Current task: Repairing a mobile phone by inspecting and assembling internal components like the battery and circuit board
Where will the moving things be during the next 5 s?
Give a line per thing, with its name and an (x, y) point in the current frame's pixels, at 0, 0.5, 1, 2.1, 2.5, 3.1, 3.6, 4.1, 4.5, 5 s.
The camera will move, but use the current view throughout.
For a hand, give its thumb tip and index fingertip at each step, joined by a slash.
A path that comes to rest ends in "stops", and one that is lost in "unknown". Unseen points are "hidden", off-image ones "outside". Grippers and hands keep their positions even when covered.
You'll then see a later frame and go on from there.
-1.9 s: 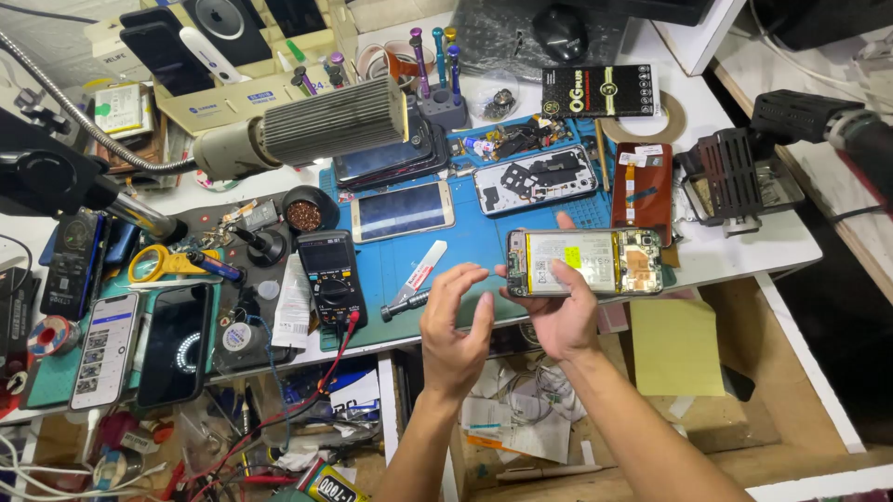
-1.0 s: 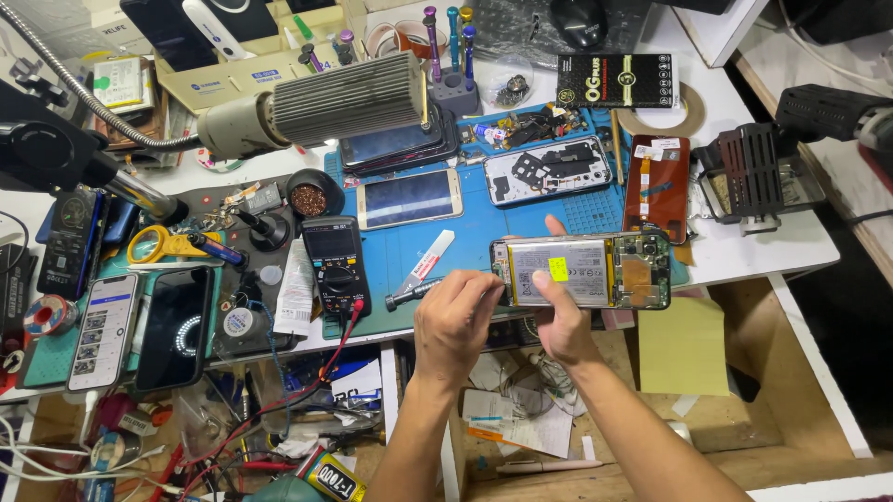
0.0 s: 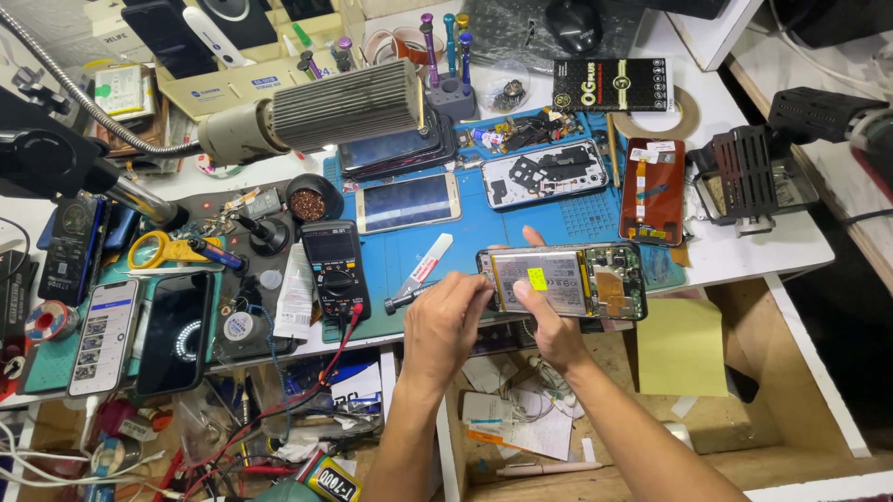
opened smartphone with exposed battery: (562, 280) (569, 272) (572, 272) (564, 272) (570, 265) (572, 262) (577, 260) (596, 260) stops
small green circuit board: (487, 278) (495, 277) (497, 275) (491, 276) (501, 276) (519, 270) (521, 277) (531, 273) (539, 279) (539, 283)
left hand: (489, 289)/(488, 290) (485, 287)/(488, 288) (492, 291)/(498, 286) (490, 288)/(489, 292) (483, 283)/(488, 267) (519, 305)/(523, 289) (525, 310)/(526, 299) (515, 304)/(530, 297) (579, 356)/(585, 374) (471, 365)/(466, 367)
right hand: (515, 289)/(527, 233) (524, 278)/(538, 227) (548, 266)/(537, 229) (525, 280)/(539, 227) (542, 262)/(527, 237) (558, 263)/(550, 220) (560, 266)/(554, 216) (569, 267)/(559, 229) (573, 257)/(553, 229) (572, 262)/(552, 231)

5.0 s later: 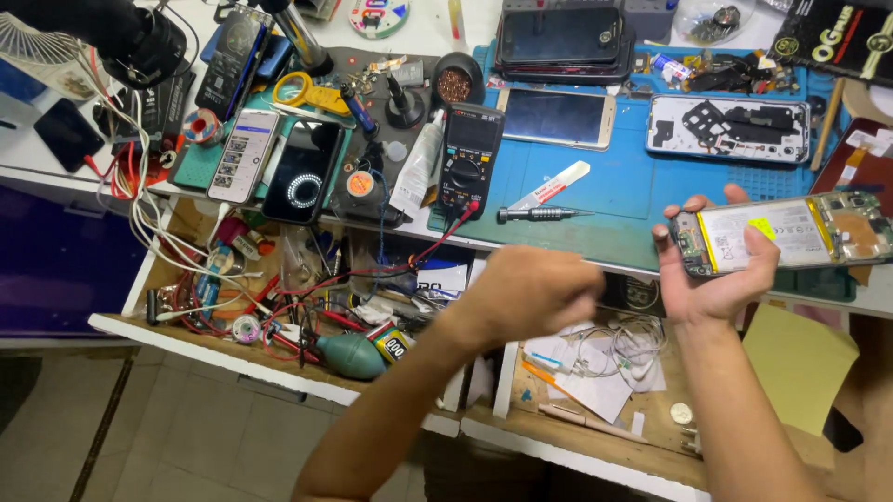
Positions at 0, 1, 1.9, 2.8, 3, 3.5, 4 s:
opened smartphone with exposed battery: (779, 234) (780, 240) (708, 220) (710, 218) (740, 219) (755, 228) (758, 227)
metal tweezers: hidden (473, 259) (584, 217) (602, 211) (601, 200) (643, 270) (650, 268)
small green circuit board: (688, 244) (687, 248) (652, 279) (660, 272) (676, 260) (682, 253) (678, 252)
left hand: (588, 298)/(580, 299) (442, 210)/(451, 206) (600, 224)/(575, 144) (623, 211)/(634, 195) (613, 199)/(626, 182) (676, 270)/(690, 272) (687, 264)/(699, 269)
right hand: (747, 232)/(729, 192) (749, 235)/(730, 198) (694, 248)/(642, 209) (700, 240)/(650, 192) (725, 228)/(677, 182) (747, 220)/(703, 186) (741, 224)/(703, 184)

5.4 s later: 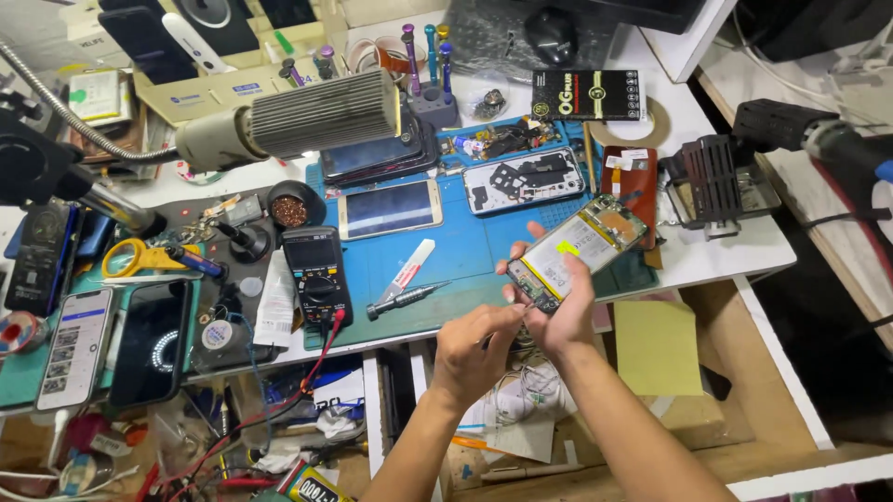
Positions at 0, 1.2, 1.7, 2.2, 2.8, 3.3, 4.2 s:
left hand: (517, 319)/(527, 319) (515, 316)/(526, 317) (515, 315)/(527, 316) (516, 317)/(527, 316) (513, 313)/(525, 314) (514, 310)/(526, 312) (506, 321)/(508, 314)
right hand: (564, 258)/(532, 228) (552, 257)/(528, 228) stops

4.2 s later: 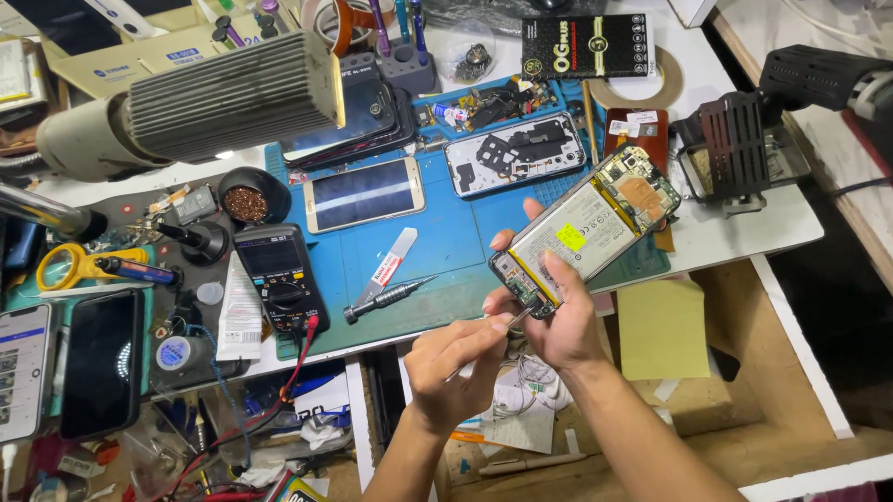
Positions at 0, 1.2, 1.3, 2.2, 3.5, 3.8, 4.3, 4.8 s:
opened smartphone with exposed battery: (585, 231) (575, 231) (565, 232) (560, 232) (575, 228) (584, 228) (593, 232) (572, 231)
metal tweezers: (488, 343) (490, 343) (484, 341) (468, 338) (470, 324) (461, 314) (455, 313) (482, 340)
small green circuit board: (522, 286) (522, 282) (514, 279) (503, 274) (516, 278) (513, 277) stops
left hand: (499, 336)/(502, 330) (506, 332)/(508, 326) (499, 327)/(499, 324) (485, 326)/(487, 322) (486, 322)/(486, 319) (470, 312)/(473, 304) (464, 314)/(468, 306) (500, 335)/(500, 327)
right hand: (548, 255)/(528, 208) (548, 254)/(524, 210) (542, 258)/(515, 210) (522, 276)/(514, 210) (541, 280)/(530, 206) stops

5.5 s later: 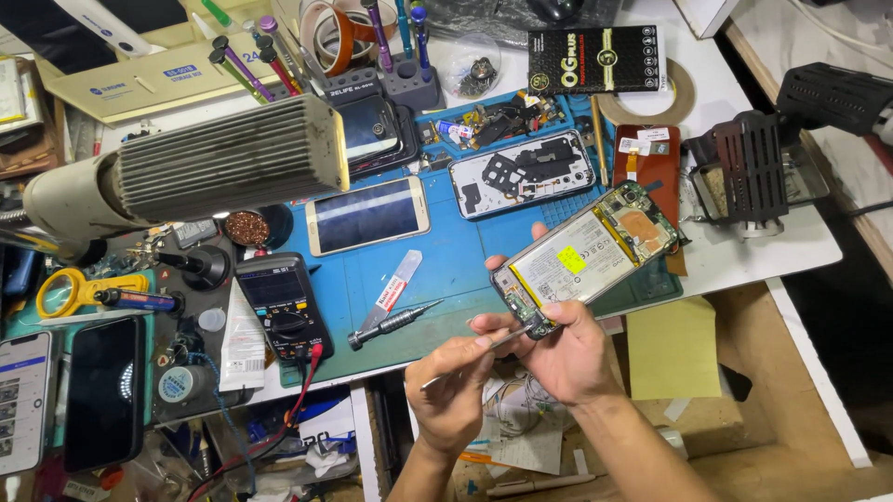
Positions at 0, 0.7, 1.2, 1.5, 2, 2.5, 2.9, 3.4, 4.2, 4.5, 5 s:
opened smartphone with exposed battery: (586, 259) (584, 258) (584, 258) (560, 256) (542, 286) (524, 279) (517, 276) (569, 258) (506, 291) (510, 299) (596, 246)
metal tweezers: (477, 354) (467, 361) (435, 360) (391, 337) (389, 345) (414, 348) (421, 347) (387, 365) hidden hidden hidden
small green circuit board: (520, 304) (513, 307) (488, 314) (424, 287) (436, 298) (455, 307) (454, 305) (504, 242) (444, 315) (453, 322) (466, 337)
left hand: (492, 354)/(489, 348) (483, 357)/(484, 352) (453, 353)/(453, 348) (404, 329)/(407, 324) (427, 322)/(433, 319) (441, 331)/(448, 322) (445, 330)/(455, 326) (406, 346)/(425, 347) (371, 386)/(371, 341) (443, 337)/(450, 311) (463, 349)/(460, 336)
right hand: (543, 308)/(538, 231) (539, 315)/(534, 235) (535, 311)/(532, 232) (533, 304)/(505, 257) (505, 307)/(483, 316) (537, 335)/(491, 269) (527, 330)/(493, 265) (564, 315)/(522, 240) (530, 359)/(464, 293) (534, 357)/(469, 306) (578, 303)/(543, 225)

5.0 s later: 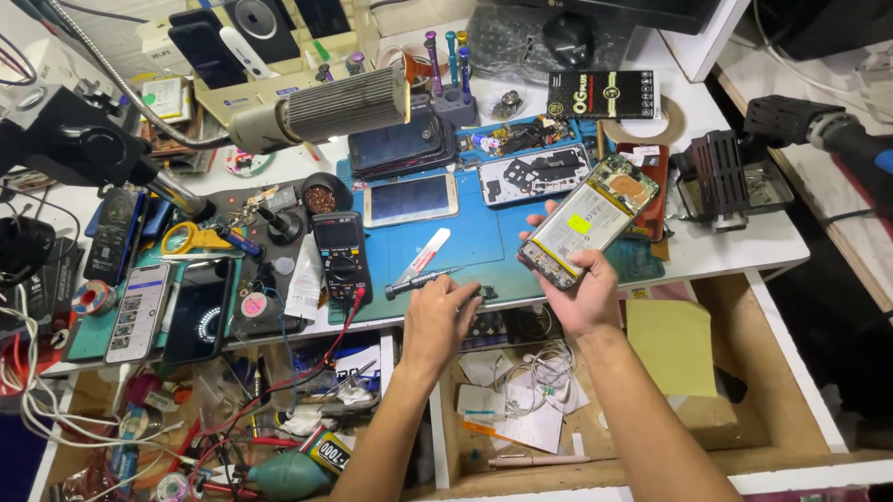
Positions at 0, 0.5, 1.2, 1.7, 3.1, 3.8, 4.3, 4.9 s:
opened smartphone with exposed battery: (589, 220) (553, 234) (538, 214) (551, 168) (513, 210) (549, 215) (545, 221) (553, 164)
left hand: (480, 302)/(478, 292) (520, 302)/(480, 234) (522, 274)/(492, 173) (521, 212)/(532, 121) (514, 218)/(503, 221) (526, 250)/(526, 234) (531, 267)/(528, 233) (530, 203)/(540, 159)
right hand: (572, 261)/(550, 206) (539, 271)/(517, 222) (556, 243)/(523, 225) (561, 245)/(548, 223) (541, 242)/(542, 217) (543, 243)/(520, 222) (540, 243)/(520, 231) (557, 244)/(547, 225)

